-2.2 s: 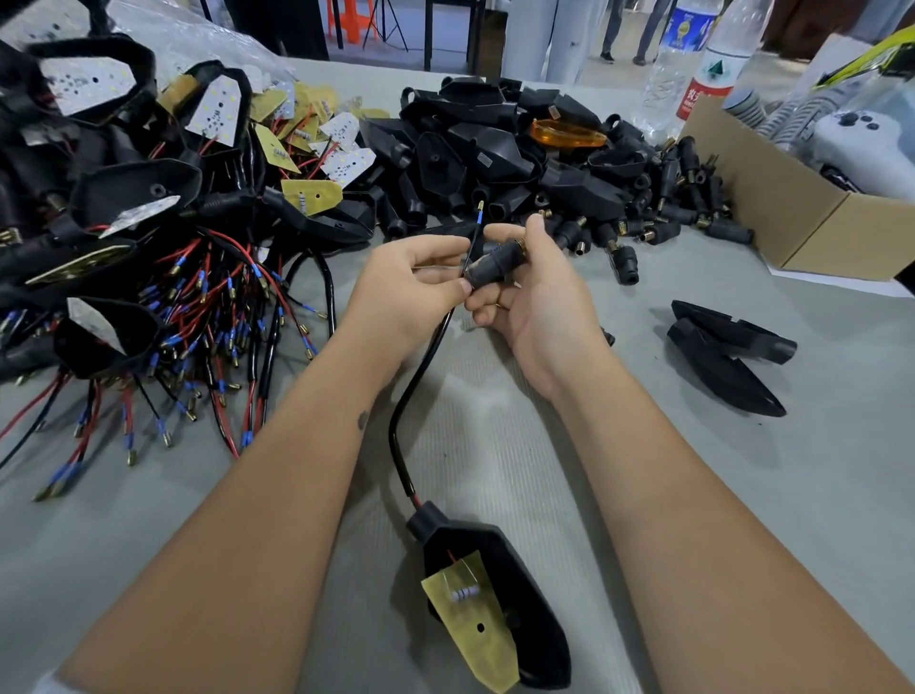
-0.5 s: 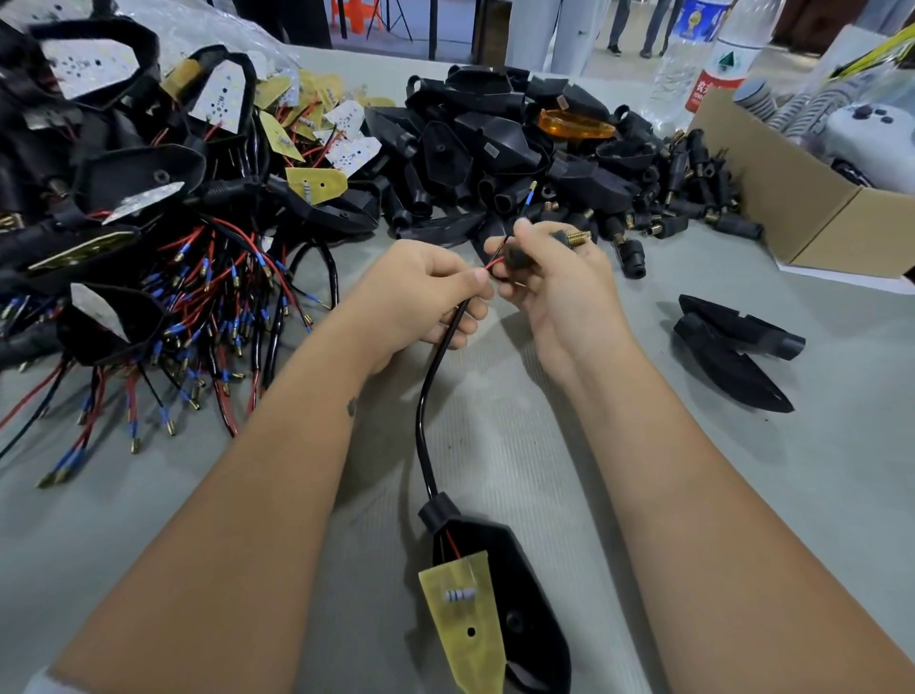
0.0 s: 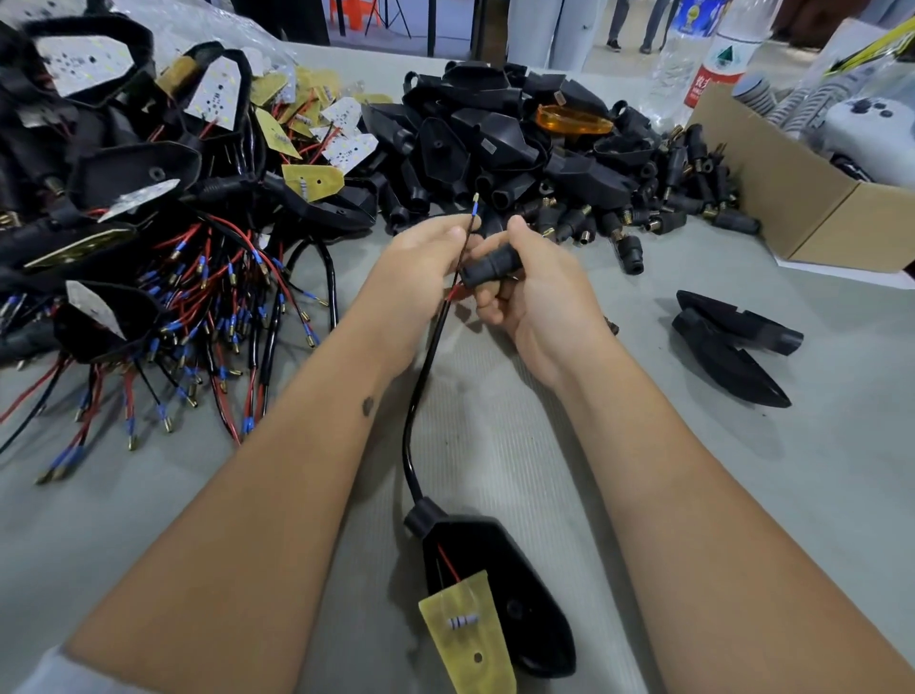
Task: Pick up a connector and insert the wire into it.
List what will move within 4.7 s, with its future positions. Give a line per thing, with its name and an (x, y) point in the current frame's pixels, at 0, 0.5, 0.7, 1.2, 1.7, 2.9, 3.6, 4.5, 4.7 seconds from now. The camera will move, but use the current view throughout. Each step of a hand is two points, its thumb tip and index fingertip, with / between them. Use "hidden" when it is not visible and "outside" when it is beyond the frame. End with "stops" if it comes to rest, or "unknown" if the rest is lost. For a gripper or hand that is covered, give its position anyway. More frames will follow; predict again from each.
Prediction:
black cylindrical connector: (492, 266) (516, 254) (531, 251) (526, 248) (520, 245) (506, 240) (508, 243) (510, 232) (506, 233)
black mirror housing with wired LED panel: (496, 590) (496, 591) (492, 595) (491, 598) (490, 599) (489, 587) (483, 570) (483, 575) (484, 581)
left hand: (454, 232)/(486, 228) (424, 198)/(441, 182) (452, 225)/(471, 222) (468, 252)/(481, 251) (478, 252)/(486, 257) (467, 243)/(476, 248) (475, 262)/(488, 252) (467, 232)/(480, 247) (474, 239)/(484, 254)
right hand: (512, 220)/(476, 256) (560, 215)/(519, 239) (573, 217)/(531, 235) (571, 208)/(527, 232) (502, 236)/(518, 228) (497, 228)/(515, 240) (511, 227)/(525, 237) (512, 219)/(524, 225) (511, 216)/(519, 227)

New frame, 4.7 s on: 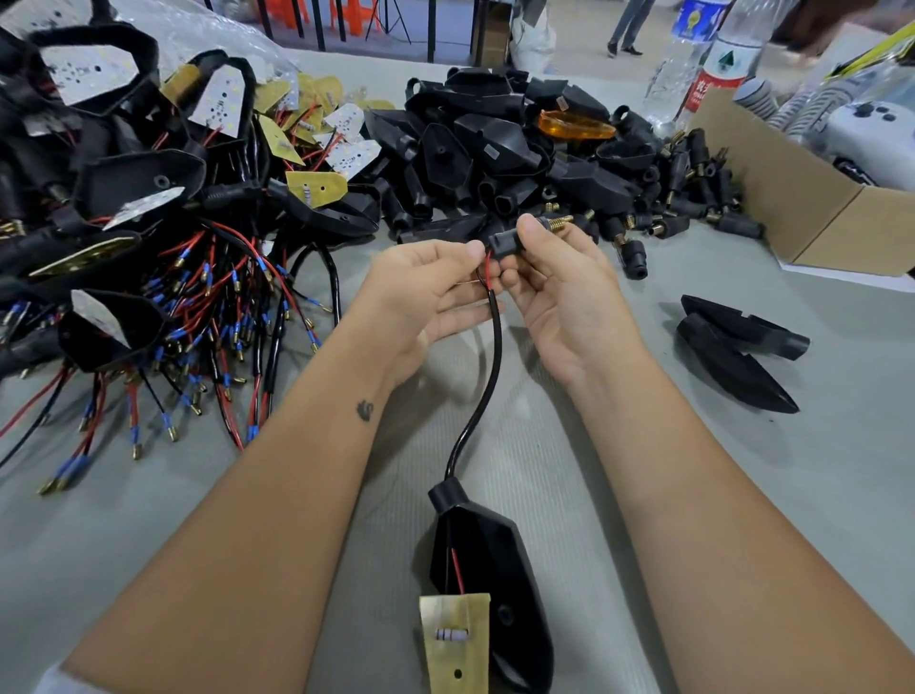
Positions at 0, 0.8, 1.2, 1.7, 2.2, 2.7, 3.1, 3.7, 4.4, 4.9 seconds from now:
black mirror housing with wired LED panel: (490, 592) (490, 597) (490, 593) (483, 585) (478, 574) (479, 571) (479, 577) stops
left hand: (479, 247)/(489, 262) (485, 234)/(501, 262) (479, 238)/(497, 268) (478, 239)/(488, 250) (457, 231)/(466, 248) (484, 245)/(488, 256) (464, 238)/(472, 257) (469, 243)/(476, 247) (453, 248)/(457, 249) (462, 261)/(460, 235)
right hand: (516, 224)/(523, 234) (523, 215)/(519, 228) (516, 222)/(520, 225) (522, 208)/(536, 230) (508, 219)/(496, 239) (523, 217)/(520, 243) (501, 228)/(502, 247) (505, 232)/(514, 231) (502, 234)/(509, 221) (509, 227)/(520, 238)

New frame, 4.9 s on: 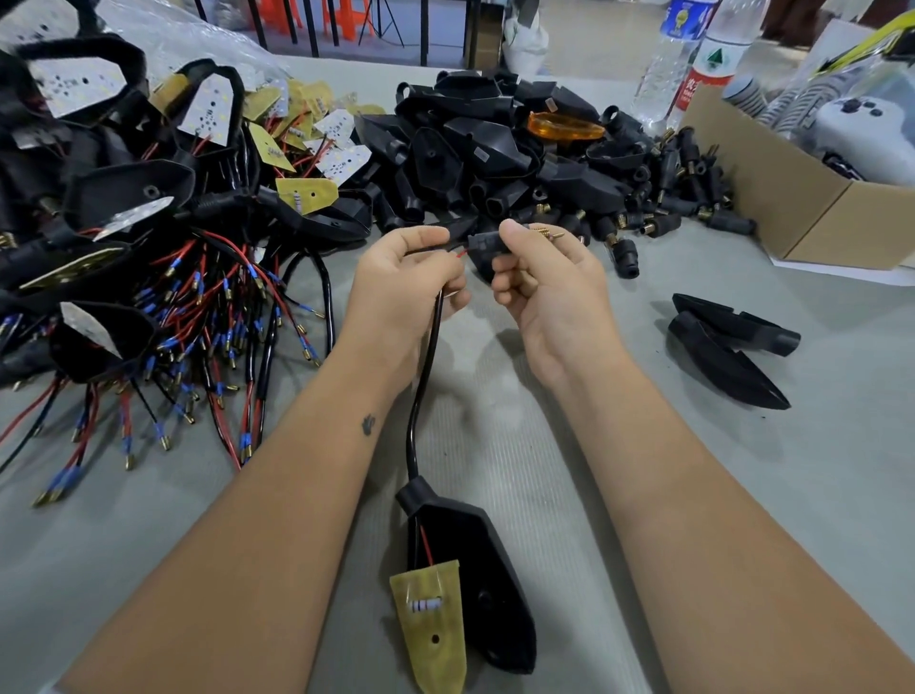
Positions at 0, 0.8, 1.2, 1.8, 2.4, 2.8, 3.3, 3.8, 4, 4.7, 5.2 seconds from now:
black cylindrical connector: (492, 246) (505, 249) (506, 249) (516, 259) (509, 258) (514, 265) (509, 267) (512, 268) (514, 267) (526, 258) (527, 257)
black mirror housing with wired LED panel: (470, 581) (466, 584) (465, 578) (464, 564) (461, 557) (462, 546) (459, 506) (448, 454) (445, 449) (424, 369) (430, 346)
left hand: (452, 264)/(449, 238) (463, 265)/(470, 269) (467, 251)/(475, 256) (494, 278)/(483, 237) (487, 267)/(475, 238) (496, 272)/(508, 297) (502, 276)/(508, 315) (496, 283)/(499, 327) (505, 281)/(506, 326) (478, 286)/(509, 292) (474, 275)/(495, 287)
right hand: (498, 230)/(508, 240) (507, 233)/(524, 248) (519, 213)/(529, 251) (520, 216)/(547, 263) (516, 209)/(507, 247) (510, 216)/(514, 251) (509, 216)/(512, 260) (515, 216)/(511, 257) (517, 214)/(508, 258) (538, 203)/(514, 245) (551, 201)/(528, 242)

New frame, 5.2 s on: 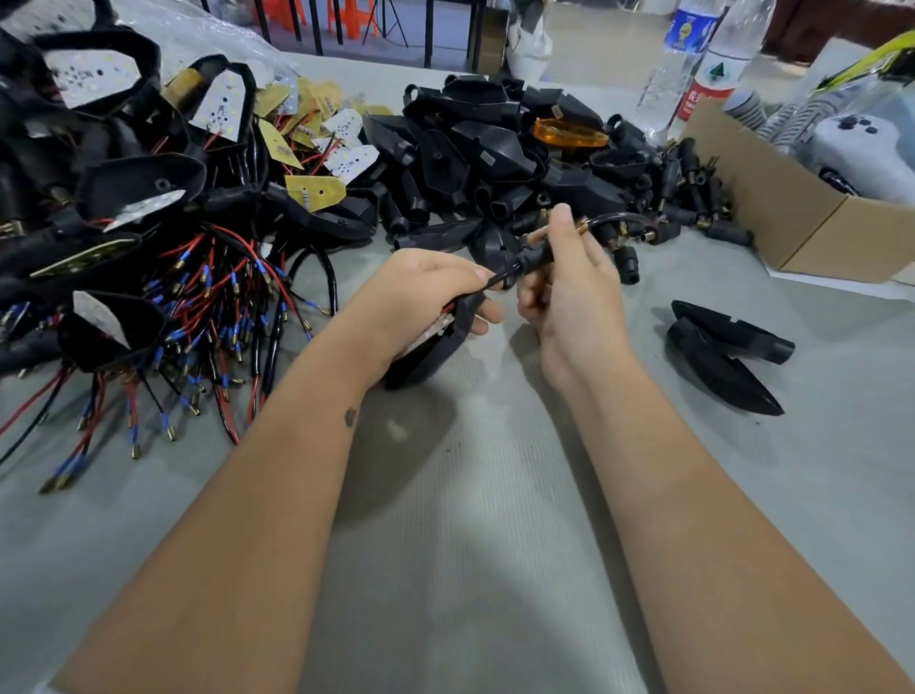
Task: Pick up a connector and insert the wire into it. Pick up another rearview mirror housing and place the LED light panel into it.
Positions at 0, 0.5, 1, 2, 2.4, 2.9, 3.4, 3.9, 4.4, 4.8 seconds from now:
black cylindrical connector: (530, 259) (514, 254) (506, 262) (509, 232) (435, 198) (304, 223) hidden hidden hidden hidden
black mirror housing with wired LED panel: (433, 343) (437, 317) (448, 304) (391, 219) (318, 164) (156, 89) outside outside outside outside
left hand: (478, 276)/(499, 288) (490, 276)/(494, 255) (508, 283)/(485, 245) (336, 193)/(393, 209) (367, 196)/(399, 196) (274, 172)/(295, 152) outside outside outside (271, 185)/(302, 207)
right hand: (556, 205)/(532, 244) (528, 211)/(512, 245) (511, 221)/(508, 251) (553, 212)/(535, 222) (473, 201)/(461, 207) (357, 256)/(304, 255) (110, 251)/(10, 353) (36, 202)/outside (343, 250)/(318, 260) (289, 282)/(291, 303)

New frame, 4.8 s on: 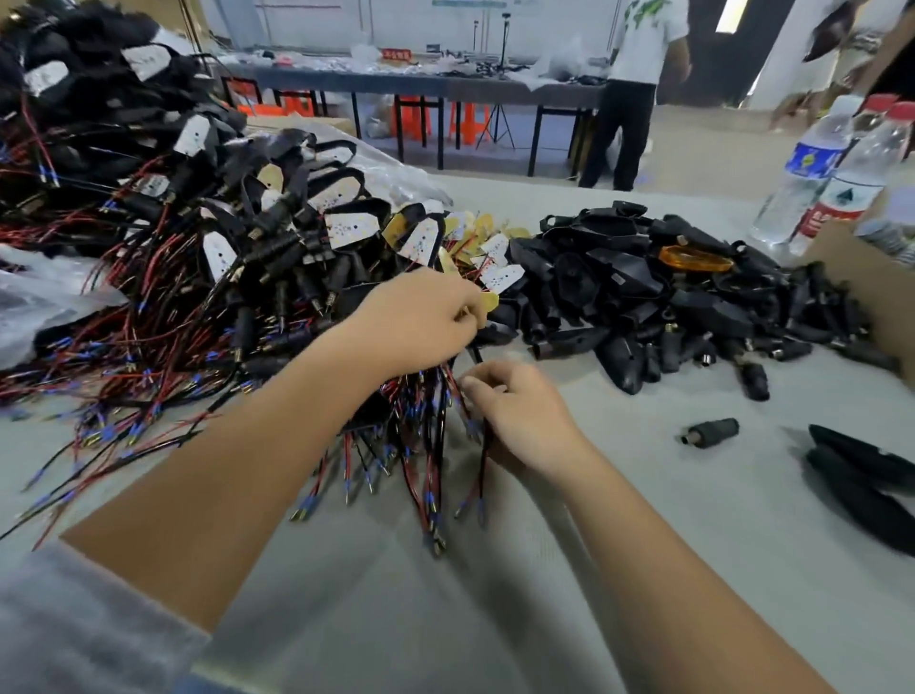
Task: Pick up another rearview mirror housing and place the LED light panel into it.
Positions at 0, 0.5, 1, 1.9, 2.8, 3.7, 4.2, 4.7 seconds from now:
white LED panel with black cable: hidden hidden (460, 283) (874, 222) (833, 380) (893, 385) (863, 383) (866, 381)
black mirror housing with yellow-backed panel: (483, 322) (398, 207) (312, 169) (358, 189) stops
left hand: (465, 311)/(481, 325) (408, 300)/(399, 260) (356, 311)/(347, 232) (620, 397)/(615, 417) (636, 408)/(649, 392) (619, 392)/(612, 337) (604, 380)/(588, 359) (592, 374)/(621, 353)
right hand: (463, 380)/(461, 396) (496, 389)/(475, 381) (519, 392)/(506, 384) (709, 326)/(705, 327) (701, 394)/(706, 409) (687, 372)/(710, 382) (651, 358)/(669, 387) (658, 346)/(643, 382)

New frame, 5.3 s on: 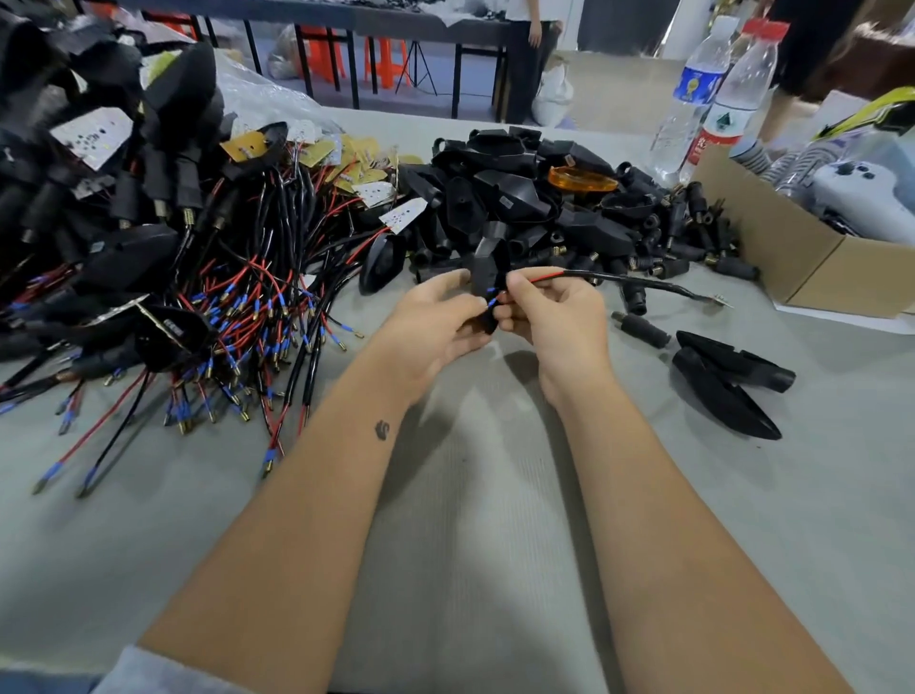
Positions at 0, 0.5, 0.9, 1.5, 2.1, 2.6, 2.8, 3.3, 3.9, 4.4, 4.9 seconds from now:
white LED panel with black cable: (713, 302) (705, 301) (703, 300) (693, 304) (725, 343) (689, 312) (687, 303) (754, 283) (695, 316) (700, 289) (670, 287)
black mirror housing shell: (486, 275) (467, 294) (480, 293) (494, 282) (495, 284) (494, 284) (498, 298) (495, 297) (501, 284) (511, 295) (512, 299)
left hand: (479, 302)/(485, 277) (503, 319)/(484, 275) (484, 314)/(457, 268) (477, 314)/(471, 282) (481, 298)/(476, 292) (457, 292)/(463, 283) (460, 299)/(458, 284) (463, 299)/(463, 276) (456, 291)/(466, 266) (451, 287)/(454, 276) (459, 299)/(456, 280)
right hand: (513, 279)/(506, 282) (502, 280)/(494, 284) (499, 283)/(506, 278) (485, 285)/(483, 283) (483, 273)/(473, 314) (577, 251)/(567, 258) (549, 260)/(548, 272) (534, 263)/(539, 261) (543, 253)/(532, 268) (543, 264)/(531, 255) (548, 255)/(520, 260)

